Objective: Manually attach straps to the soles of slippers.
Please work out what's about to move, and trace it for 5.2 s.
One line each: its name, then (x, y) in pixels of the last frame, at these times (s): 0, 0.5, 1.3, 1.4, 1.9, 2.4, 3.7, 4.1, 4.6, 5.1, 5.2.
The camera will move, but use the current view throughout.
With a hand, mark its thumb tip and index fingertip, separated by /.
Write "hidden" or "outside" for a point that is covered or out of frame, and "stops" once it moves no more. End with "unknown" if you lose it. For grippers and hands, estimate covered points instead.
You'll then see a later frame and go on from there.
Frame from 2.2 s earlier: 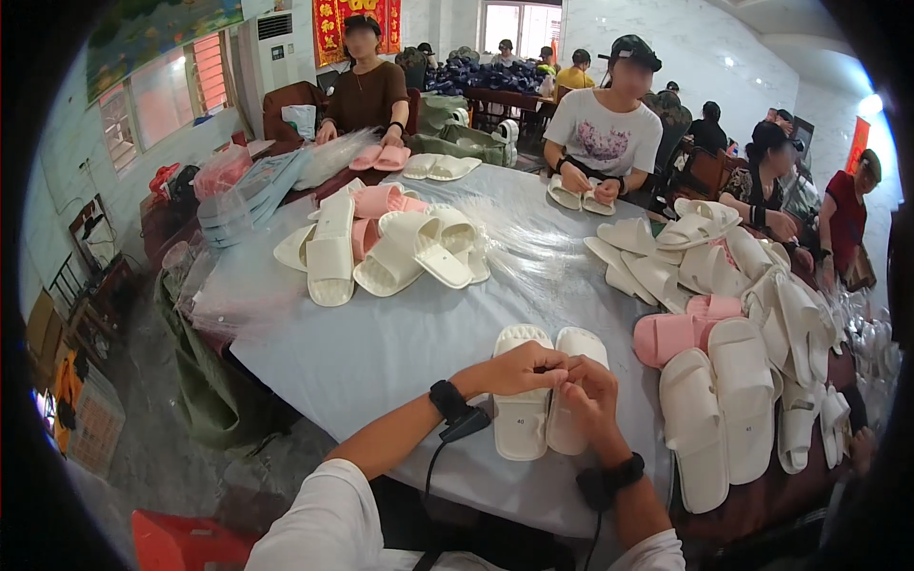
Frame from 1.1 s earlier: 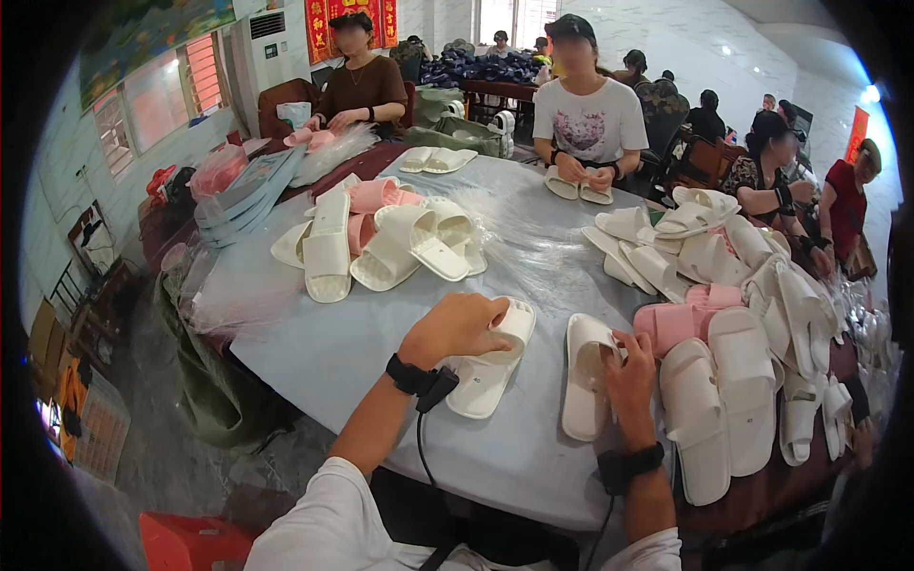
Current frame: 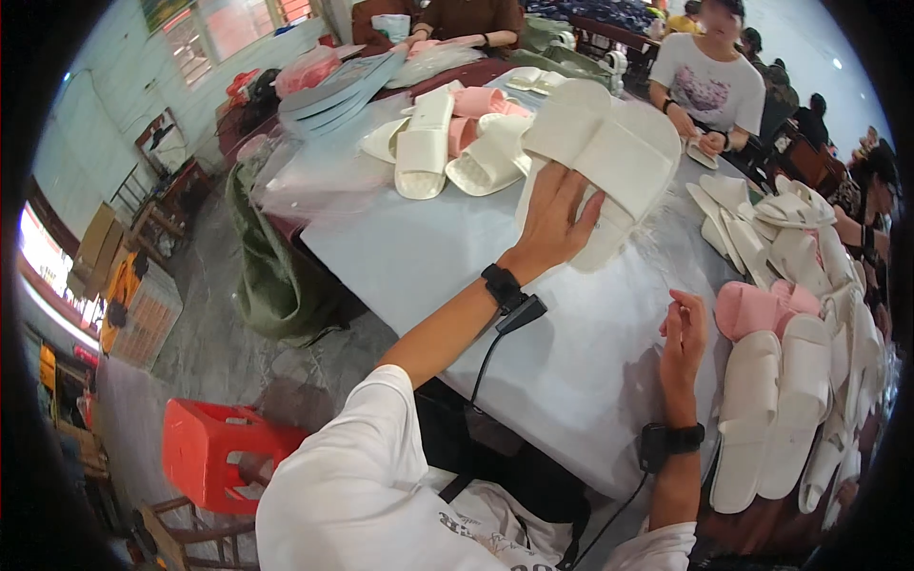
white slipper: (558, 150) (440, 146) (426, 170) (434, 172) (419, 195) stops
white slipper: (626, 174) (497, 125) (473, 140) (482, 139) (443, 143) (486, 174) stops
pink slipper: (751, 311) (751, 311) (751, 311) (751, 311) (751, 311) (751, 311) (744, 301) (718, 286) (684, 293) (690, 280) (709, 281)
left hand: (597, 198)/(593, 165) (530, 155)/(484, 130) (510, 168)/(480, 149) (514, 168)/(482, 148) (510, 158)/(485, 145) (535, 162)/(526, 153) (662, 325)/(658, 328) (664, 302)/(664, 275) (662, 292)/(657, 271) (650, 267)/(635, 245) (648, 262)/(636, 245)
right hand: (674, 309)/(670, 296) (675, 310)/(671, 296) (679, 301)/(676, 288) (680, 301)/(677, 288) (674, 296)/(672, 282) (681, 311)/(678, 297) (739, 314)/(753, 311) (719, 308)/(730, 310) (703, 310)/(717, 292) (671, 306)/(712, 281) (685, 304)/(721, 285)

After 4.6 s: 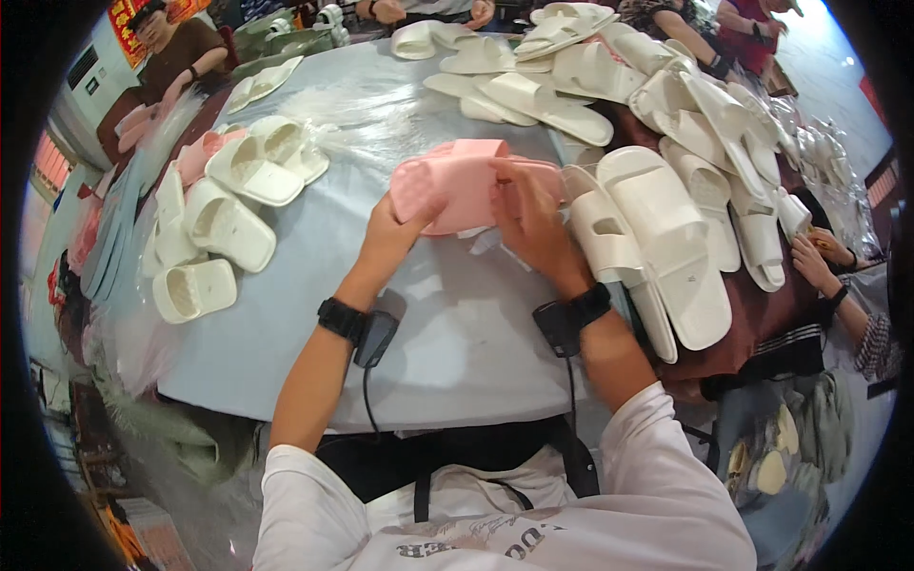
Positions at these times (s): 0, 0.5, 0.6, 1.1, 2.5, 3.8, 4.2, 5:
pink slipper: (464, 187) (467, 169) (488, 155) (525, 132) (418, 203) (394, 256) (384, 263) (343, 302)
pink slipper: (593, 119) (593, 119) (593, 119) (593, 119) (479, 162) (456, 179) (440, 193) (450, 234)
left hand: (441, 203)/(429, 185) (412, 190)/(390, 178) (406, 188)/(390, 178) (417, 200)/(412, 196) (379, 181)/(383, 166) (423, 238)/(420, 198) (418, 225)/(398, 171) (379, 230)/(377, 222)
right hand: (494, 190)/(496, 163) (460, 209)/(484, 156) (476, 195)/(501, 151) (511, 180)/(538, 143) (498, 188)/(522, 156) (482, 189)/(494, 174) (478, 202)/(482, 190) (470, 203)/(474, 161)

